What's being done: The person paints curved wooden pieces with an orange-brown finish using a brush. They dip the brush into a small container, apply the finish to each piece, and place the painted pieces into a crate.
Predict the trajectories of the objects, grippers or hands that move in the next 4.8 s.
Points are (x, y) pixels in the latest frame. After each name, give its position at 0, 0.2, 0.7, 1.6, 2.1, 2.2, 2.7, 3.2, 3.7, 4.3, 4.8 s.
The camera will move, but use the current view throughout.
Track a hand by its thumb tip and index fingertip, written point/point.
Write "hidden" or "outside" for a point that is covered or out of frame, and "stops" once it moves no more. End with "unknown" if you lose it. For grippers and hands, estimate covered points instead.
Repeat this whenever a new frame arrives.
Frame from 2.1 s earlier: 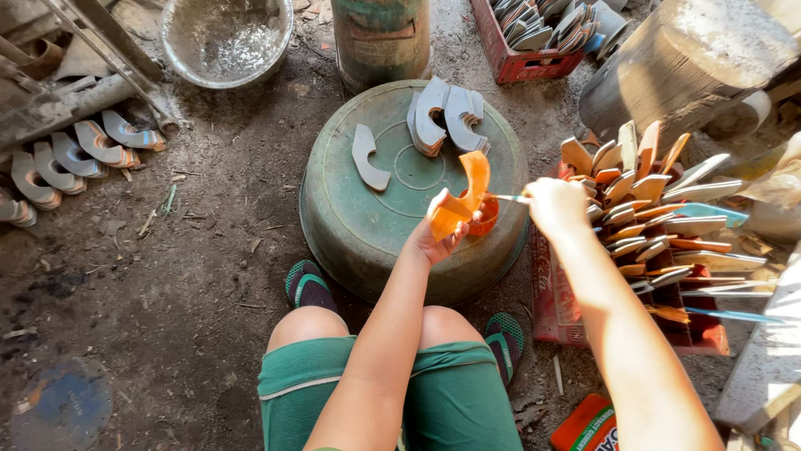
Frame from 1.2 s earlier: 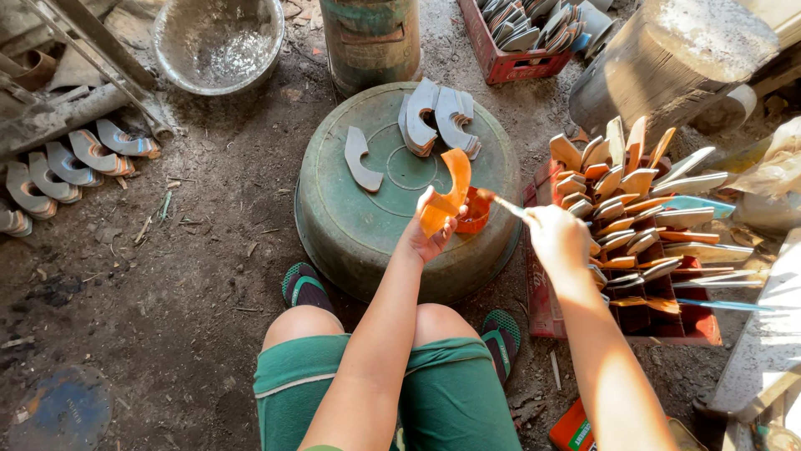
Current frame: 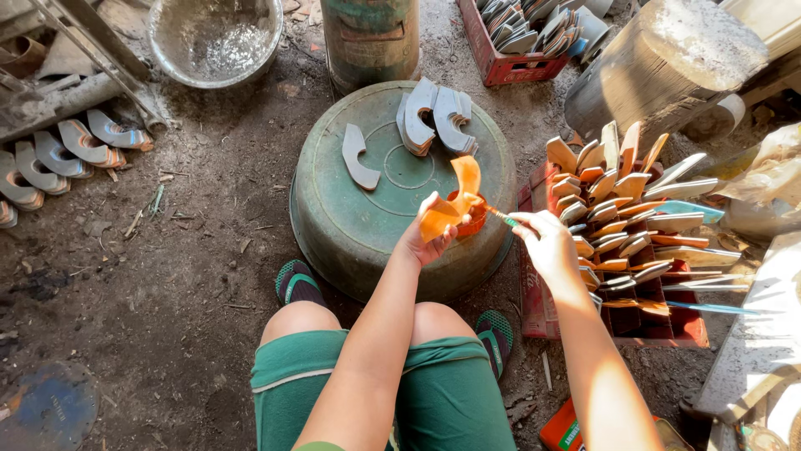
orange curved wooden piece: (456, 205) (459, 205) (459, 206) (463, 208) (467, 211) (469, 213) (472, 214) (469, 215) (466, 210) (462, 206) (466, 198)
small green-handled brush: (501, 215) (511, 198) (513, 196) (520, 189) (524, 181) (521, 186) (527, 178) (521, 182) (525, 181) (519, 185) (509, 209)
left hand: (434, 192)/(459, 205) (434, 194)/(460, 209) (438, 193)/(458, 208) (439, 194)/(461, 208) (446, 198)/(466, 212) (448, 198)/(468, 213) (450, 197)/(472, 215) (449, 197)/(472, 218) (444, 198)/(463, 212) (441, 188)/(463, 202) (448, 189)/(464, 198)
right hand: (515, 227)/(515, 213) (529, 214)/(525, 202) (549, 211)/(533, 197) (548, 201)/(544, 187) (548, 192)/(543, 182) (552, 188)/(541, 180) (554, 190)/(545, 178) (542, 186)/(538, 176) (545, 193)/(544, 179) (538, 199)/(534, 185) (528, 220)/(525, 210)

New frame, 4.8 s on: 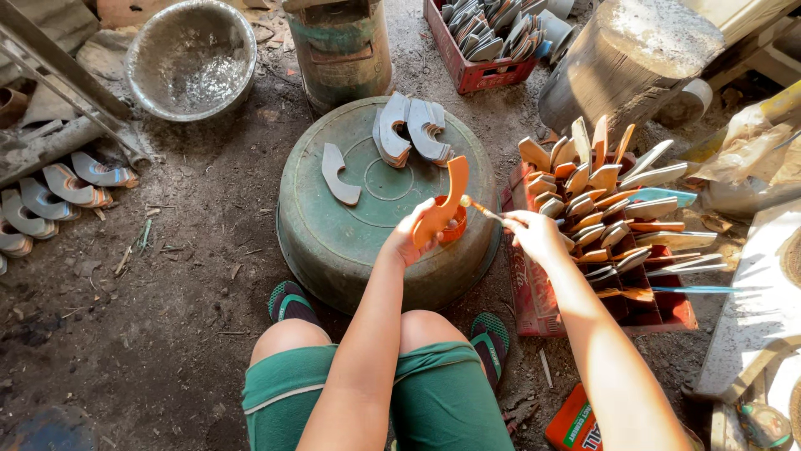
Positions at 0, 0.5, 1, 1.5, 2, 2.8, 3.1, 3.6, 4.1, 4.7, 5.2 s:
orange curved wooden piece: (446, 207) (414, 182) (430, 164) (618, 257) (673, 278) (662, 259) (661, 261) (682, 266) (675, 259) (643, 334) (617, 315)
small green-handled brush: (489, 214) (477, 213) (466, 224) stops
left hand: (427, 199)/(445, 206) (419, 192)/(419, 180) (447, 189)/(445, 158) (630, 296)/(618, 255) (671, 338)/(667, 275) (671, 277)/(651, 252) (662, 263)/(650, 257) (663, 265)/(682, 275) (646, 292)/(668, 317) (565, 301)/(570, 298) (561, 297)/(562, 292)
right hand: (509, 223)/(505, 214) (495, 220)/(493, 216) (503, 218)/(502, 216) (646, 344)/(647, 330) (685, 387)/(702, 372) (708, 317)/(718, 331) (714, 299)/(736, 304) (734, 284)/(770, 277) (739, 260)/(762, 246) (665, 340)/(692, 318) (624, 322)/(654, 307)

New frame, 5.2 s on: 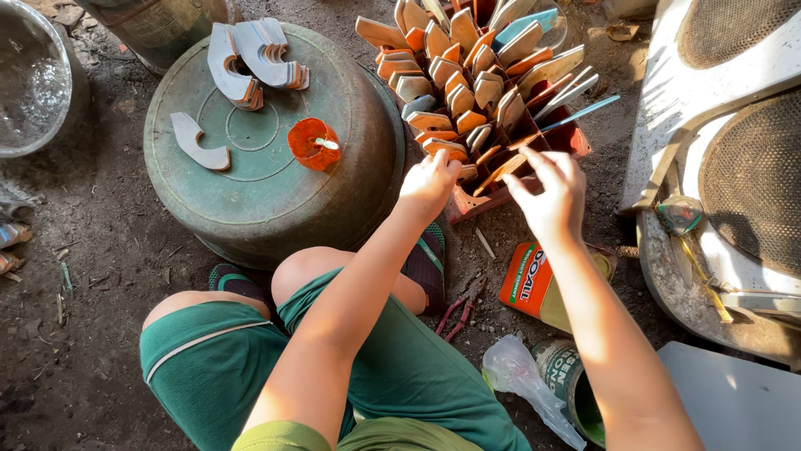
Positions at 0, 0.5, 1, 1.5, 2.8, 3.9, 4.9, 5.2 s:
orange curved wooden piece: (501, 173) (474, 183) (474, 186) (471, 185) (476, 209) stops
gray curved wooden piece: (193, 143) (193, 143) (193, 143) (193, 143) (193, 143) hidden (193, 139) (162, 115)
left hand: (449, 178)/(449, 173) (452, 175)/(453, 169) (453, 176)/(453, 167) (449, 173)/(454, 163) (204, 80)/(180, 52) (215, 177)/(236, 199) (180, 158)/(186, 154) (143, 143)/(126, 128)
right hand: (505, 177)/(525, 150) (466, 214)/(473, 190) (469, 233)/(493, 203) (459, 218)/(473, 188) (374, 213)/(374, 194) (243, 185)/(239, 181) (225, 188)/(210, 150) (211, 196)/(182, 136)

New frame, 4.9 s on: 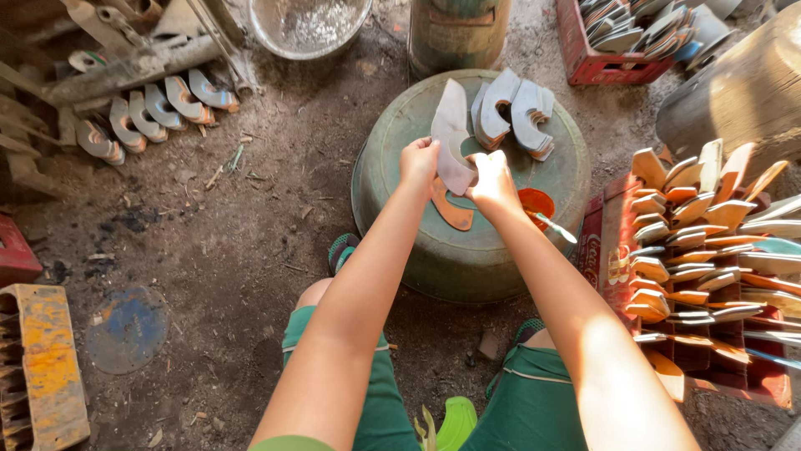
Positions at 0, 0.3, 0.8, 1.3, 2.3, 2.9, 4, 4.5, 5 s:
small green-handled brush: (554, 227) (554, 227) (554, 227) (554, 227) (542, 201) (586, 204) (616, 180) (596, 183) (583, 181)
gray curved wooden piece: (451, 135) (464, 112) (555, 160) (557, 166) (521, 178) (523, 160) (557, 159) stops
left hand: (431, 143)/(434, 141) (446, 127)/(442, 108) (530, 204)/(550, 152) (512, 208)/(522, 184) (494, 214)/(495, 199) (490, 188)/(494, 183) (508, 193)/(535, 174) stops
right hand: (456, 193)/(468, 158) (466, 203)/(480, 143) (592, 124)/(563, 125) (580, 126)/(567, 123) (547, 205)/(562, 203) (620, 218)/(616, 227) (627, 209)/(627, 189) (614, 210)/(613, 188) (602, 208)/(599, 186)

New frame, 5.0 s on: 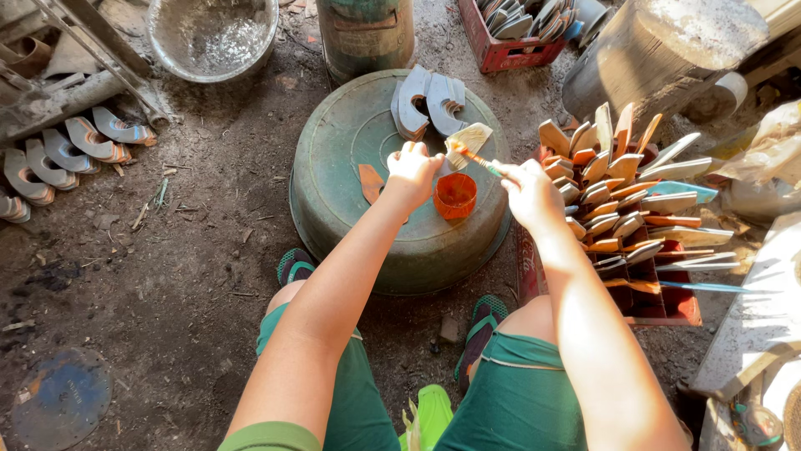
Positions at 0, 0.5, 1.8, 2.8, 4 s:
small green-handled brush: (482, 162) (508, 149) (482, 163) (521, 136) (485, 159)
gray curved wooden piece: (462, 147) (462, 146) (459, 141) (465, 133) (418, 111)
left hand: (426, 183)/(444, 159) (428, 184)/(445, 159) (418, 173)/(431, 158) (426, 169)/(439, 152) (401, 116)/(424, 115)
right hand: (505, 183)/(499, 164) (519, 174)/(517, 153) (507, 180)/(495, 162) (532, 169)/(531, 146) (511, 177)/(502, 176)

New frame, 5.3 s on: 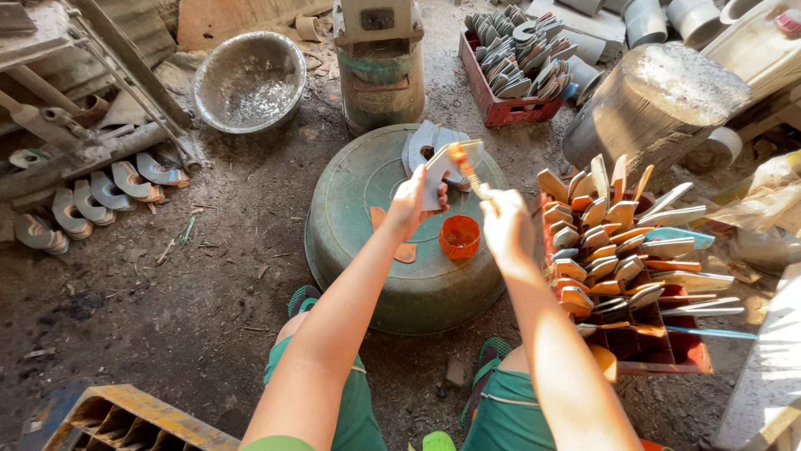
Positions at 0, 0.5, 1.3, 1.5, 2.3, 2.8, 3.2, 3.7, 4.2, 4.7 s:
small green-handled brush: (472, 177) (489, 177) (477, 183) (503, 176) (471, 185) (469, 182) (468, 180) (516, 171) (500, 181) (471, 190)
right hand: (487, 206)/(489, 192) (504, 207)/(505, 192) (500, 207)/(502, 190) (516, 207)/(515, 191) (482, 213)/(484, 194) (488, 211)/(488, 194) (491, 203)/(491, 190) (524, 201)/(526, 187) (513, 208)/(514, 191) (495, 209)/(495, 193)

